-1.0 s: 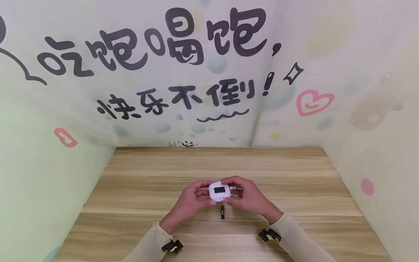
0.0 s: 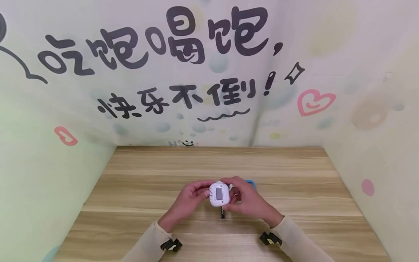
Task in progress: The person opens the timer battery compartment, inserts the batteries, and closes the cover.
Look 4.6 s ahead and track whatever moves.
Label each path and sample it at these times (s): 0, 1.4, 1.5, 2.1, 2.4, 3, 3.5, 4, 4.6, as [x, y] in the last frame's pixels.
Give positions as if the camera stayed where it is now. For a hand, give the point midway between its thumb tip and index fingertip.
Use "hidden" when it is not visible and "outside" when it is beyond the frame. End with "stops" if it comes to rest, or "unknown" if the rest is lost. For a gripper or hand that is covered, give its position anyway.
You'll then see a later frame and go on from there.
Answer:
white digital timer: [219, 194] [219, 197] [219, 197] [218, 196] [217, 195] [213, 195] [212, 197] stops
white battery cover: [226, 194] [225, 197] [225, 197] [225, 196] [226, 194] [235, 197] [236, 209] [238, 213] [238, 217]
right hand: [221, 194] [218, 193] [218, 194] [219, 190] [220, 190] [231, 193] [234, 205] [235, 209] [231, 207]

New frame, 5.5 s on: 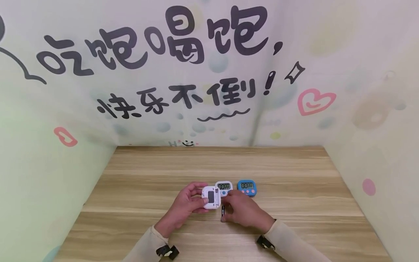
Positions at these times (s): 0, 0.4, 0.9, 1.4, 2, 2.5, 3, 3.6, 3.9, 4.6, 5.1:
black AAA battery: [223, 212] [224, 213] [223, 202] [218, 199] [218, 198] [219, 196] [218, 197] [218, 197] [219, 199] [215, 200] [213, 202]
right hand: [221, 212] [222, 213] [220, 201] [216, 199] [216, 198] [216, 194] [216, 195] [215, 196] [215, 198] [223, 193] [232, 200]

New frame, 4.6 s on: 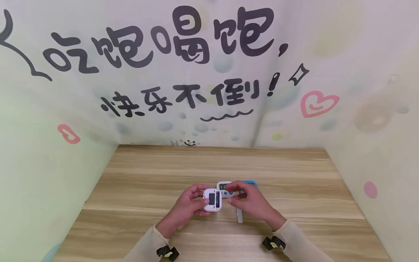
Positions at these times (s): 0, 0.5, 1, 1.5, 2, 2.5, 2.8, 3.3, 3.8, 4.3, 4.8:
white battery cover: [240, 215] [240, 215] [239, 214] [239, 214] [238, 210] [233, 203] [229, 202] [226, 201] [226, 201] [224, 201] [223, 198]
right hand: [226, 193] [234, 200] [235, 212] [237, 216] [235, 210] [231, 200] [228, 198] [224, 198] [224, 197] stops

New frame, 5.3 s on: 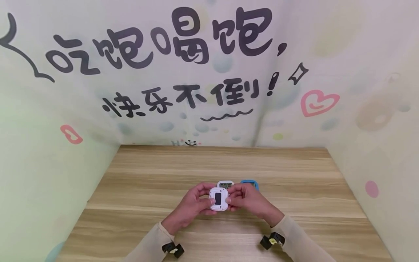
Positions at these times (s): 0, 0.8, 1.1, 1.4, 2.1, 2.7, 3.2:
white digital timer: [219, 199] [218, 196] [219, 194] [217, 192] [215, 190] [209, 189] [201, 186]
left hand: [215, 194] [214, 192] [214, 190] [212, 186] [211, 187] [205, 189] [198, 187]
right hand: [224, 198] [224, 197] [224, 193] [221, 193] [218, 190] [211, 189] [203, 187]

